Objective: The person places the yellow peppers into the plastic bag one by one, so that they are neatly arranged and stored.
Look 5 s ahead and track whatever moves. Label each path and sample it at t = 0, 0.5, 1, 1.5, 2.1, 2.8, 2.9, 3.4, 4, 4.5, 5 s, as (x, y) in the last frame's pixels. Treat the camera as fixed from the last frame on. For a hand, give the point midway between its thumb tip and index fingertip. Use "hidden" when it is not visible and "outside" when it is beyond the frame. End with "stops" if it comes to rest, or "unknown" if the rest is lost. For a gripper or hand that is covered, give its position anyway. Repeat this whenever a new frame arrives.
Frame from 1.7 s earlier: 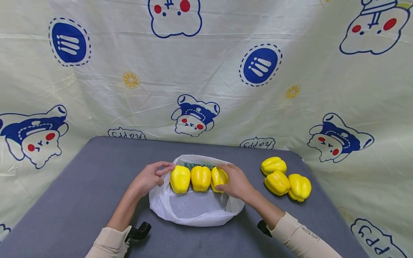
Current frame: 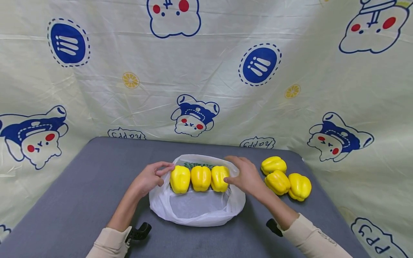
right hand: (232, 168) (242, 165) (255, 165) (268, 167) (277, 176) (277, 181) (276, 181) (277, 181) (276, 183) stops

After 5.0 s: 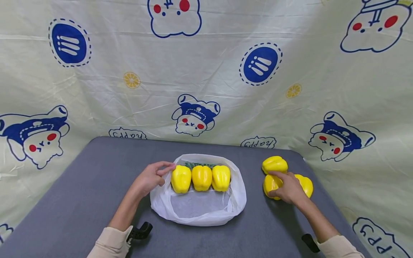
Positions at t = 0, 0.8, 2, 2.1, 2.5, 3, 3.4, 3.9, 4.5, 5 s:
yellow bell pepper: (274, 187) (273, 187) (261, 177) (260, 176) (254, 173) (243, 170) (232, 175) (222, 182) (216, 190) (207, 197)
right hand: (274, 183) (274, 182) (261, 172) (260, 171) (255, 168) (244, 167) (233, 171) (223, 180) (216, 188) (208, 197)

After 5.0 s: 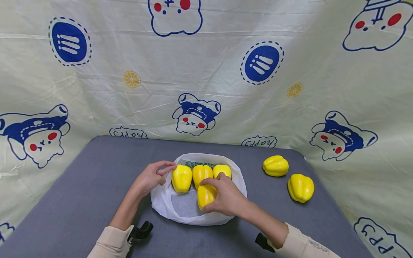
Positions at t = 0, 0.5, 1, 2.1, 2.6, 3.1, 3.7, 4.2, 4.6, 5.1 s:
yellow bell pepper: (208, 197) (200, 202) (193, 203) (184, 204) (182, 203) stops
right hand: (208, 197) (201, 201) (194, 202) (185, 203) (183, 201) (182, 200) (184, 200) (184, 199) (184, 199) (190, 191)

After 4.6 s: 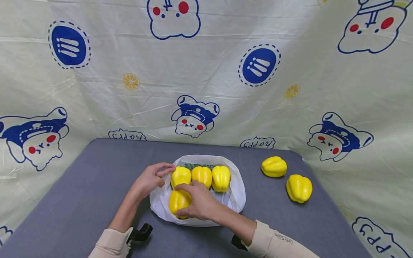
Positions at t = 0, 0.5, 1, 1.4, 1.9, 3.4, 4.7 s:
right hand: (183, 200) (189, 192) (203, 184) (211, 180) (229, 175) (271, 170) (295, 177)

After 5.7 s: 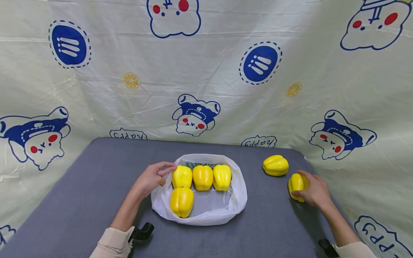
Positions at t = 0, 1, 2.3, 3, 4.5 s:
yellow bell pepper: (299, 187) (300, 187) (289, 180) (277, 177) (249, 172)
right hand: (303, 181) (302, 180) (290, 174) (278, 171) (250, 167)

